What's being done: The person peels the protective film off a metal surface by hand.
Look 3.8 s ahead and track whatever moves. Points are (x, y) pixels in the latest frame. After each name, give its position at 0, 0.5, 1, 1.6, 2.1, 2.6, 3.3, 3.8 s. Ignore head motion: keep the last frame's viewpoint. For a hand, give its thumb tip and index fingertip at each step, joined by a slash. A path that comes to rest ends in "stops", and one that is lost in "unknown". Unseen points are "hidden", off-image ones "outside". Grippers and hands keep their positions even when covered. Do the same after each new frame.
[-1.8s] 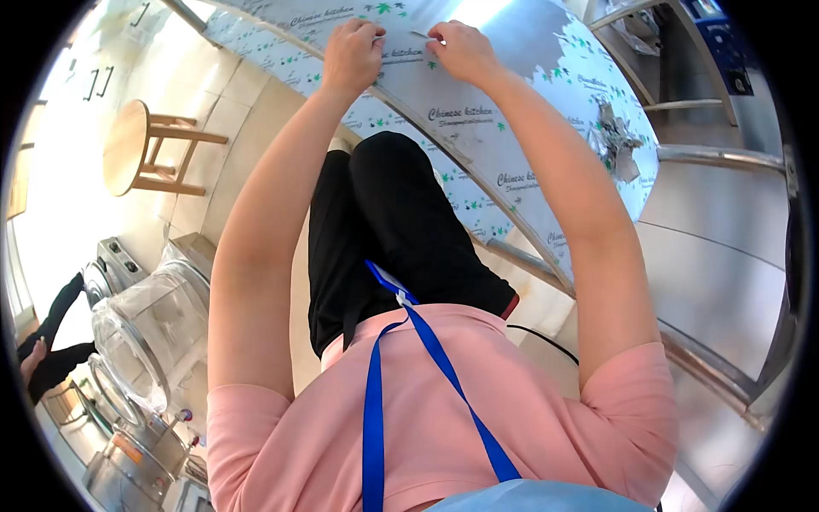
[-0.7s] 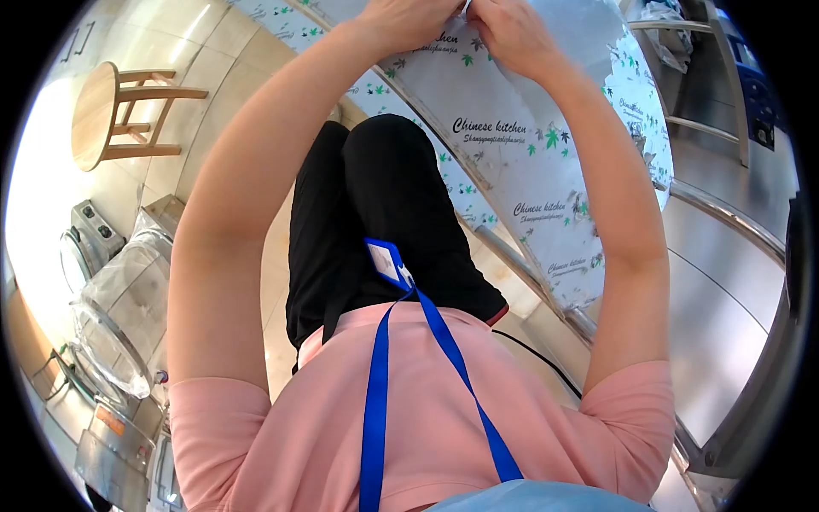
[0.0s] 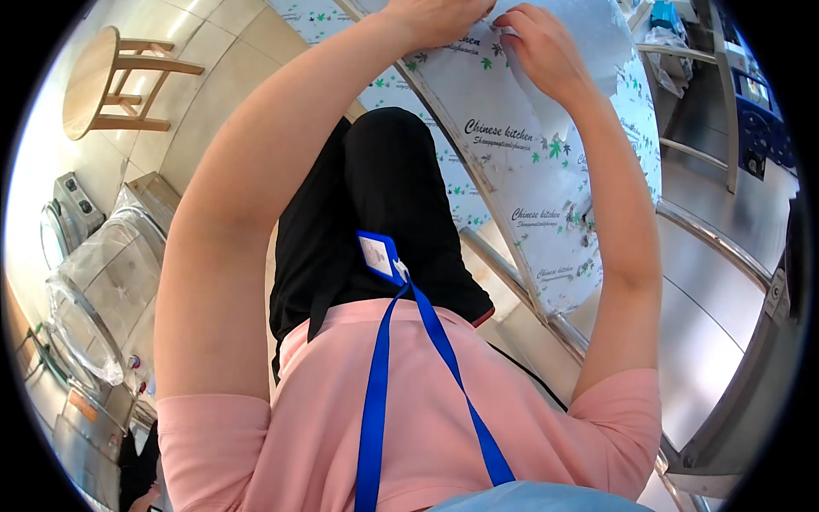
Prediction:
small torn scrap of protective film: hidden (507, 35) (579, 89) (627, 188) hidden hidden hidden hidden
right hand: (509, 35)/(509, 34) (515, 38)/(512, 32) (600, 85)/(581, 83) (634, 192)/(628, 180) (613, 181)/(614, 171) (609, 141)/(617, 131) (580, 101)/(581, 111) (579, 104)/(583, 109)

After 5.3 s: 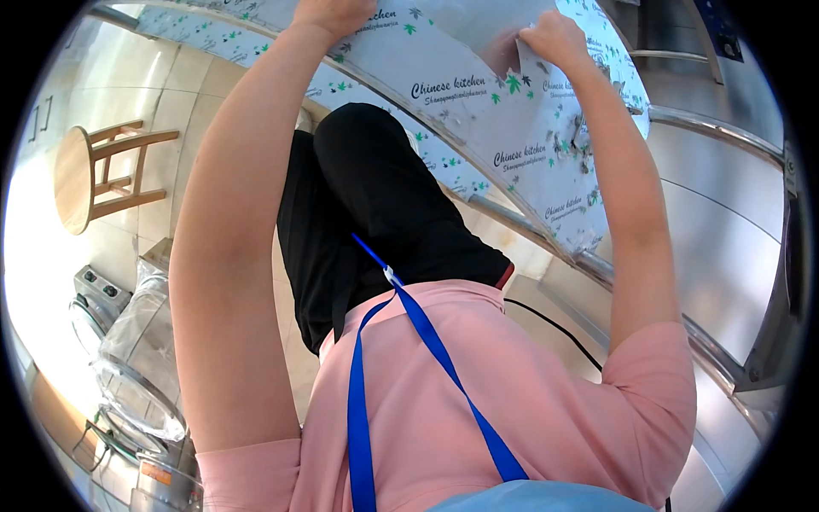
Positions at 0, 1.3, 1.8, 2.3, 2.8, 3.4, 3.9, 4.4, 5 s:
small torn scrap of protective film: (522, 31) (532, 33) (562, 47) (603, 74) hidden hidden hidden hidden hidden
left hand: outside outside (524, 55)/(526, 52) (455, 9)/(450, 9) (402, 8)/(402, 9) (399, 2)/(398, 7) (402, 2)/(402, 1) (401, 2)/(403, 0) (399, 3)/(397, 8)
right hand: (529, 28)/(544, 34) (529, 29)/(539, 41) (558, 46)/(560, 56) (607, 85)/(614, 91) (552, 34)/(546, 29) (563, 35)/(555, 29) (559, 36)/(551, 31) (550, 34)/(562, 37) (547, 31)/(562, 39)

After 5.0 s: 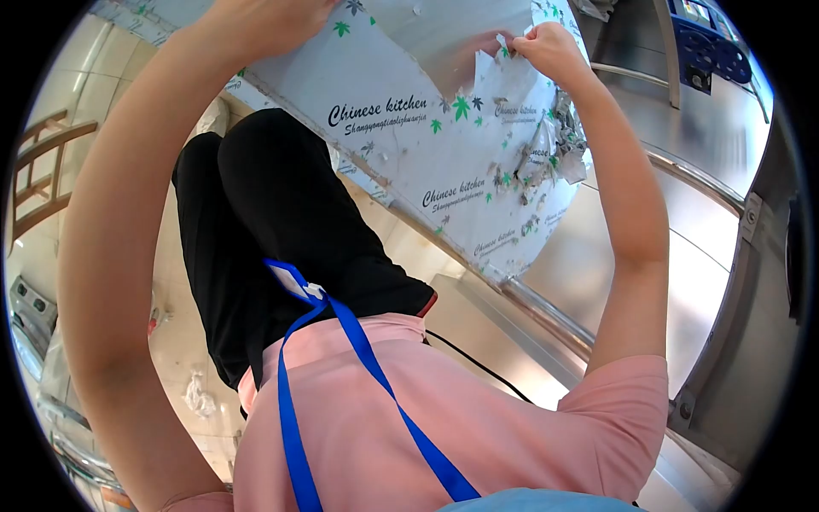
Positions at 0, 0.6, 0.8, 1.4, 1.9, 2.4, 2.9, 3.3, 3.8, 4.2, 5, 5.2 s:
small torn scrap of protective film: (505, 46) (509, 47) (513, 49) (515, 56) (524, 57) (522, 73) (539, 72) (542, 90) (555, 128) (562, 111) hidden hidden
left hand: outside outside/(326, 3) outside outside outside (481, 69)/(480, 67) (522, 66)/(514, 59) (516, 87)/(518, 84) (553, 133)/(547, 127) (473, 26)/(479, 4) outside outside
right hand: (512, 43)/(526, 54) (511, 42)/(516, 55) (511, 42)/(517, 57) (516, 52)/(519, 62) (536, 61)/(538, 45) (531, 82)/(531, 82) (535, 68)/(533, 61) (533, 84)/(533, 79) (560, 134)/(551, 118) (569, 134)/(565, 130) outside outside

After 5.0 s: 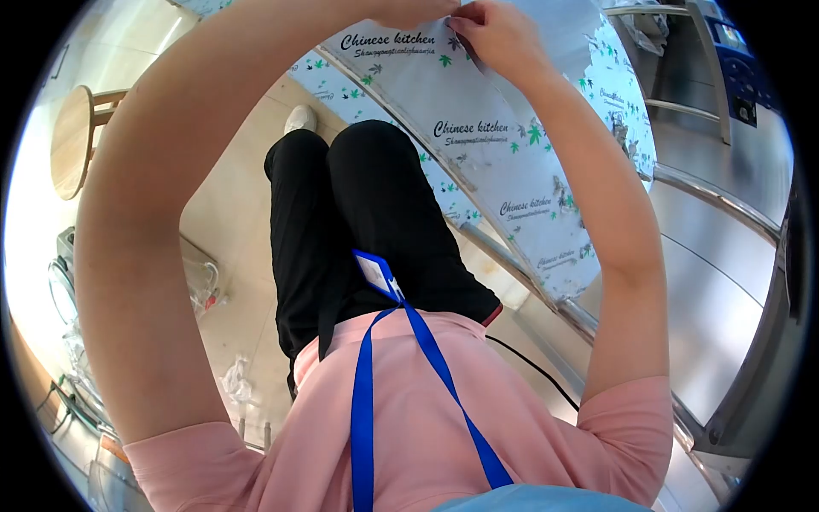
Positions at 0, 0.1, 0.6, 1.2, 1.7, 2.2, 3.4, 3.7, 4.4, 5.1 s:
left hand: (423, 10)/(423, 9) (412, 5)/(413, 6) outside/(396, 0) outside outside outside outside outside outside outside
right hand: (457, 26)/(458, 25) (443, 18)/(446, 18) (420, 13)/(427, 18) outside outside outside outside outside outside outside

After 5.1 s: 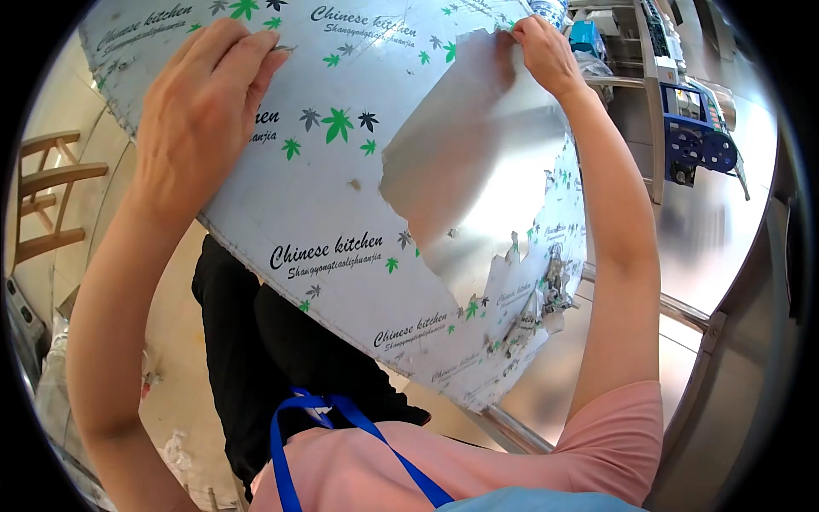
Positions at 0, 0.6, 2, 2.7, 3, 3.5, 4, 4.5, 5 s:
torn strip of printed protective film: (509, 27) (509, 26) (528, 34) (535, 39) (539, 43) (531, 35) (545, 44) (547, 42) (612, 110)
small thin metal blade: (285, 50) (273, 48) (273, 44) (270, 44) (271, 43) (268, 44) (268, 43) (271, 41) hidden
left hand: (273, 55)/(267, 35) (249, 56)/(264, 31) (255, 48)/(261, 32) (253, 47)/(255, 34) (248, 44)/(259, 26) (245, 46)/(252, 31) (244, 47)/(251, 32) (247, 48)/(254, 31) (253, 56)/(257, 50)
right hand: (517, 31)/(520, 29) (514, 28)/(515, 28) (535, 22)/(529, 27) (538, 27)/(535, 36) (603, 57)/(599, 64) (521, 27)/(524, 41) (543, 37)/(548, 48) (541, 40)/(547, 46) (608, 111)/(614, 114)

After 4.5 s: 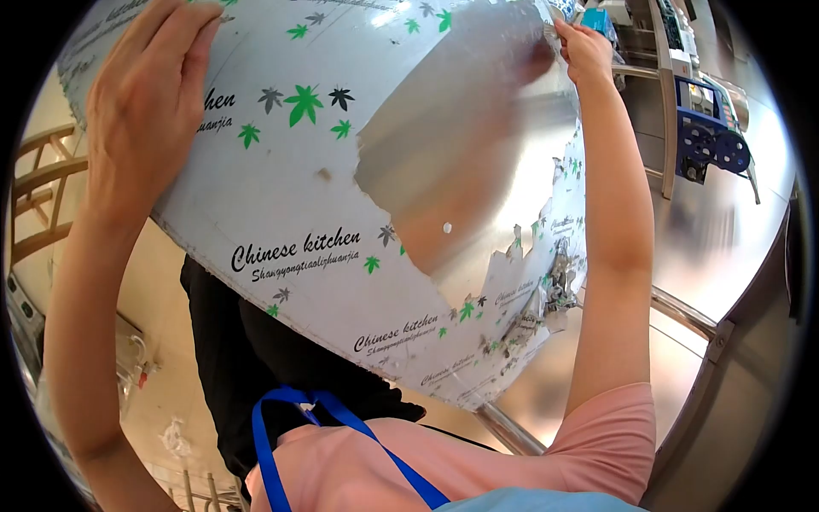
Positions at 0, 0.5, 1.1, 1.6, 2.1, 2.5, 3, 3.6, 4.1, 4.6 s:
torn strip of printed protective film: (558, 23) (627, 98) (532, 264) (500, 320) (522, 289) hidden hidden hidden hidden hidden
left hand: (200, 29)/(208, 10) (203, 37)/(208, 30) (539, 371)/(540, 346) (508, 383)/(517, 370) (459, 339)/(460, 319) (297, 224)/(303, 201) (283, 243)/(290, 215) (282, 238)/(287, 214) (280, 235)/(283, 212) (282, 242)/(285, 218)
right hand: (551, 19)/(558, 25) (623, 98)/(630, 102) (522, 374)/(536, 359) (509, 389)/(519, 372) (532, 333)/(536, 319) (526, 283)/(532, 270) (505, 235)/(509, 230) (509, 241)/(506, 235) (523, 237)/(527, 222) (504, 207)/(506, 213)

